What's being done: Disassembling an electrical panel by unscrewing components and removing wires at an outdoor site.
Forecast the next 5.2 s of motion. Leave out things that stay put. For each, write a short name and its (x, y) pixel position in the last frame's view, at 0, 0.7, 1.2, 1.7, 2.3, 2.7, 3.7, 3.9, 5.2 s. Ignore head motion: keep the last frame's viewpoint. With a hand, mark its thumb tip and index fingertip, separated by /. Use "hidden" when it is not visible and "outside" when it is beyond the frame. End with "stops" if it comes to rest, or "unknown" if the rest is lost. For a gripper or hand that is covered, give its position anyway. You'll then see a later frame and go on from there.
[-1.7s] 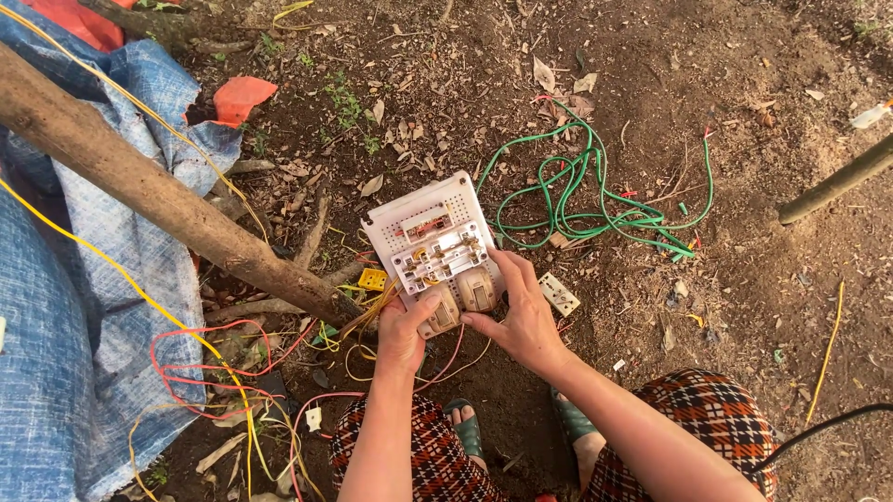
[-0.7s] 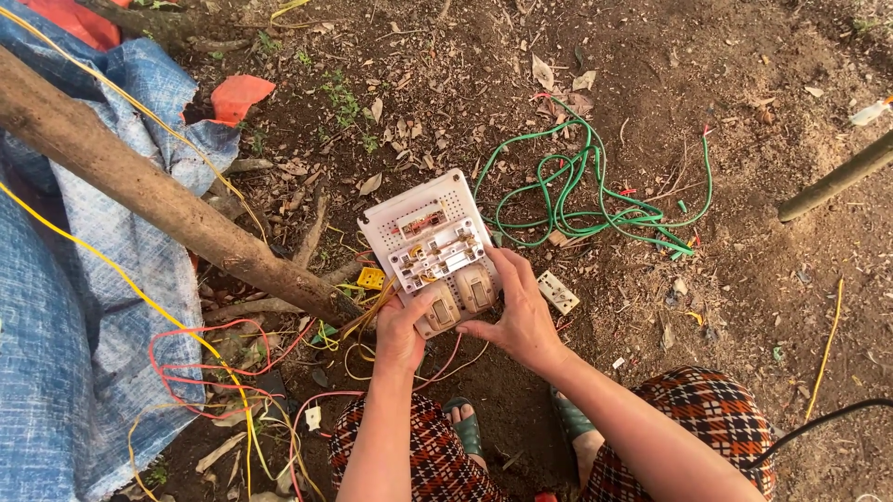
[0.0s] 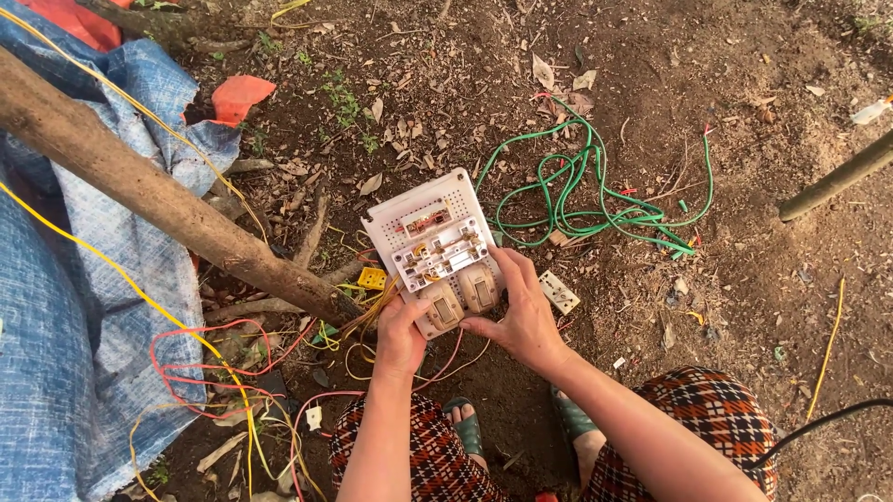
white electrical panel: (434, 250) (432, 251) (429, 252) (427, 251) (429, 250) (421, 249) (409, 259) (411, 249) (420, 262)
beige switch block: (441, 307) (439, 308) (436, 311) (435, 310) (438, 309) (431, 306) (416, 297) (416, 281) (411, 277)
left hand: (424, 297)/(427, 280) (416, 291)/(421, 274) (431, 300)/(408, 267) (427, 297)/(415, 270) (430, 295)/(413, 267) (412, 289)/(408, 271) (390, 277)/(402, 270) (386, 261)/(400, 256) (384, 268)/(397, 269)
right hand: (457, 325)/(491, 245) (454, 321)/(489, 246) (452, 325)/(487, 247) (451, 325)/(485, 247) (452, 325)/(487, 243) (453, 321)/(479, 254) (452, 306)/(465, 260) (457, 281)/(471, 244) (472, 294)/(473, 268)

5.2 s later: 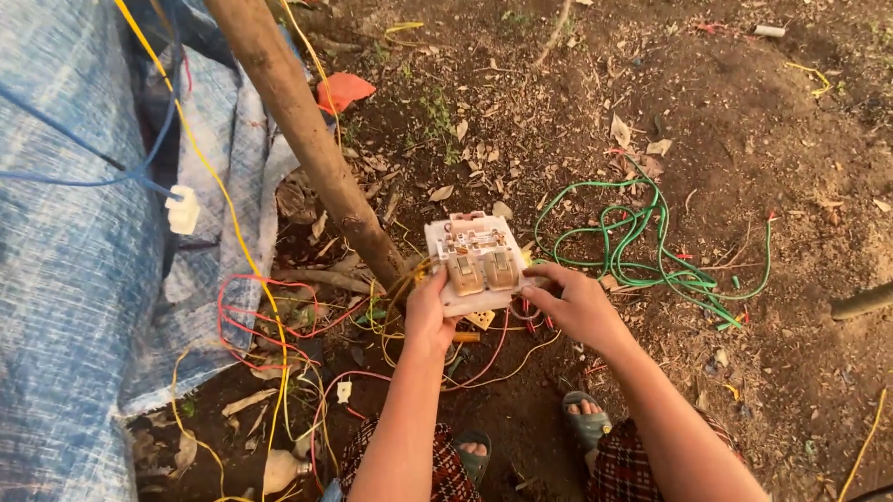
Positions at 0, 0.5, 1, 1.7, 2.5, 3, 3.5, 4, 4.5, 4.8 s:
white electrical panel: (476, 262) (491, 269) (492, 279) (490, 283) (494, 282) (500, 273) (508, 284) (510, 280) (513, 252) (516, 257)
beige switch block: (465, 275) hidden hidden hidden hidden hidden hidden hidden (488, 238) (490, 241)
left hand: (437, 264)/(447, 269) (481, 269)/(482, 270) (494, 278)/(490, 279) (493, 281)/(488, 281) (495, 275)/(491, 280) (477, 254)/(483, 267) (497, 295)/(499, 263) (504, 292)/(499, 274) (477, 260)/(473, 258) (486, 261)/(480, 264)
right hand: (525, 293)/(526, 274) (506, 307)/(496, 262) (511, 306)/(502, 263) (507, 310)/(503, 268) (510, 302)/(509, 266) (516, 292)/(523, 280) (522, 292)/(529, 279) (524, 292)/(527, 283) (510, 286)/(506, 274) (515, 271)/(499, 282)

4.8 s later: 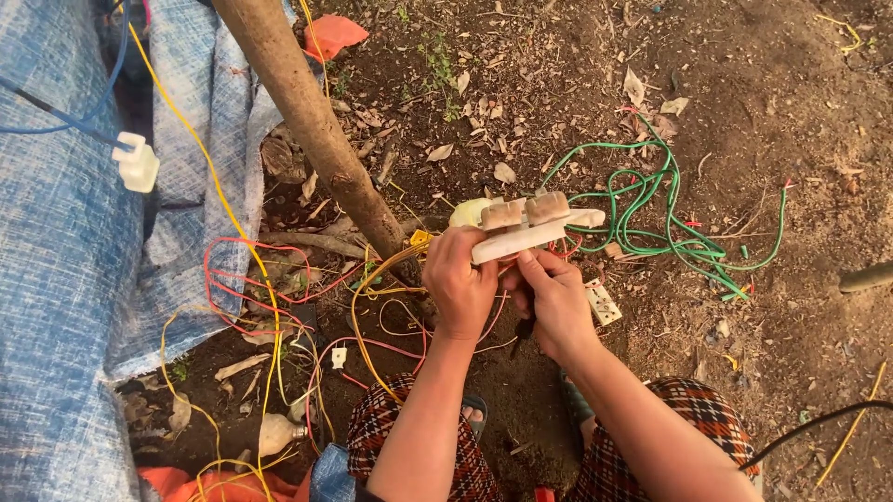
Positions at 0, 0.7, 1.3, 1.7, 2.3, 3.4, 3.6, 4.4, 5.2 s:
white electrical panel: (530, 234) (529, 248) (538, 251) (545, 238) (543, 241) (532, 231) (530, 232) (526, 232) (530, 243)
beige switch block: (502, 215) (497, 224) (510, 228) (510, 222) (512, 220) (500, 217) (499, 218) (490, 215) (485, 218)
left hand: (497, 236)/(490, 240) (498, 248)/(489, 253) (511, 254)/(502, 253) (506, 257)/(507, 248) (498, 259)/(504, 247) (496, 251)/(490, 240) (494, 252)/(488, 240) (487, 247)/(486, 235) (499, 254)/(497, 245)

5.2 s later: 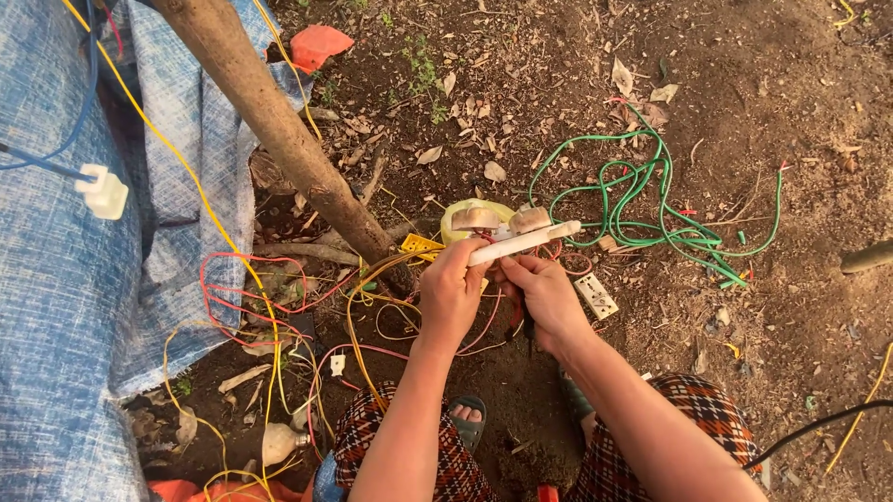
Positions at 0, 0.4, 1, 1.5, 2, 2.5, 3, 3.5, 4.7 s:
white electrical panel: (520, 241) (507, 230) (516, 238) (511, 244) (514, 242) (511, 244) (516, 247) (508, 249) (497, 246)
beige switch block: (474, 219) (462, 214) (467, 219) (467, 226) (466, 224) (459, 230) (464, 232) (462, 233) (445, 232)
left hand: (489, 254)/(487, 245) (473, 249)/(472, 237) (487, 255)/(481, 241) (493, 267)/(484, 251) (487, 263)/(481, 249) (490, 271)/(488, 261) (490, 273)/(492, 265) (486, 275)/(481, 261) (473, 267)/(464, 251)
right hand: (506, 254)/(498, 270) (498, 265)/(488, 284) (493, 261)/(485, 274) (496, 260)/(486, 277) (497, 261)/(483, 281) (496, 265)/(497, 293) (503, 269)/(495, 298) (498, 274)/(491, 287) (483, 272)/(473, 291)

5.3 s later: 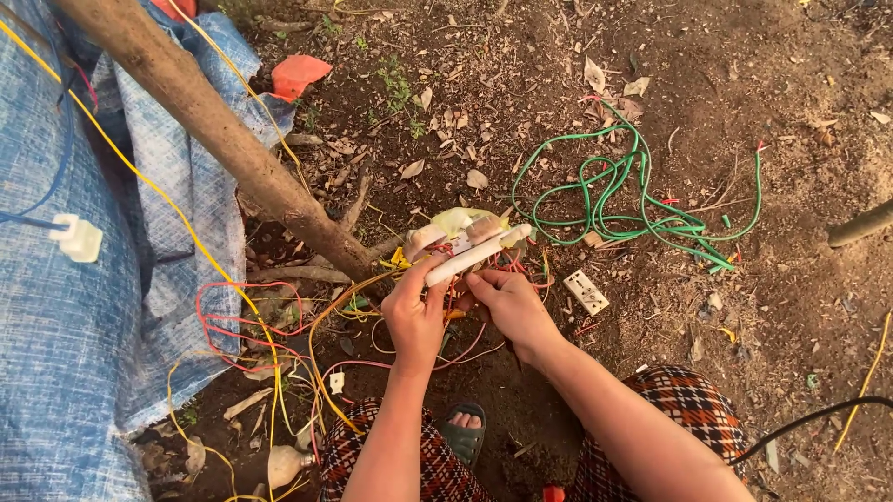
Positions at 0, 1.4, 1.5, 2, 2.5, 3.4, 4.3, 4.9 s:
black-handled screwdriver: (513, 350) (484, 337) (481, 337) (492, 337) hidden hidden hidden hidden
left hand: (450, 273)/(442, 259) (461, 283)/(455, 271) (457, 279)/(451, 269) (457, 277)/(450, 261) (442, 269)/(433, 253) (468, 283)/(458, 275) (461, 282)/(459, 278) (459, 278)/(453, 276)
right hand: (470, 275)/(458, 295) (472, 273)/(463, 281) (469, 273)/(459, 282) (468, 274)/(461, 289) (511, 259)/(532, 204) (521, 249)/(524, 249) (509, 252)/(515, 249) (511, 241)/(514, 241)

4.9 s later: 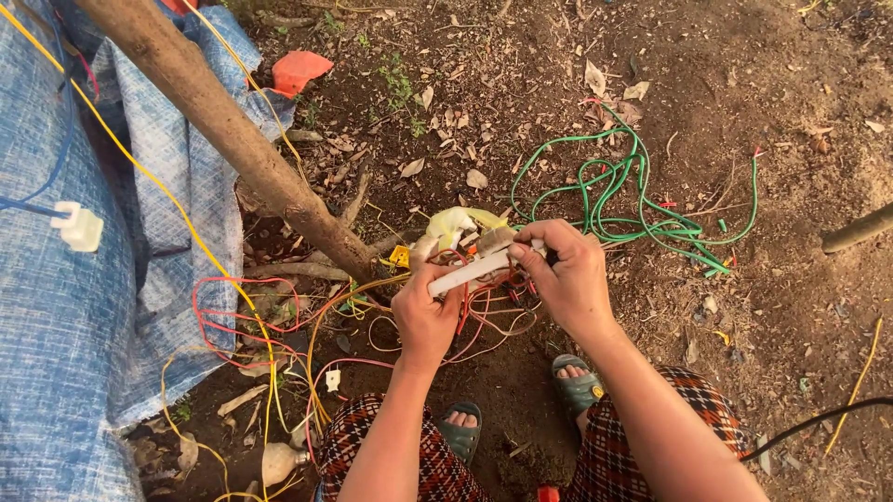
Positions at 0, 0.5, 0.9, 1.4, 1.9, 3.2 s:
white electrical panel: (483, 266) (466, 262) (484, 279) (488, 281) (471, 279) (466, 275)
beige switch block: (423, 251) (408, 260) (465, 272) (497, 252) (508, 235) (423, 259)
black-handled screwdriver: hidden (577, 268) (571, 279) (565, 292) (560, 303) hidden
left hand: (460, 278)/(454, 277) (460, 285)/(459, 285) (498, 302)/(499, 307) (488, 297)/(486, 303) (476, 291)/(474, 298) (413, 304)/(412, 286)
right hand: (512, 242)/(515, 242) (536, 271)/(526, 256) (494, 287)/(495, 256) (510, 265)/(509, 234) (522, 238)/(510, 231) (517, 269)/(489, 258)

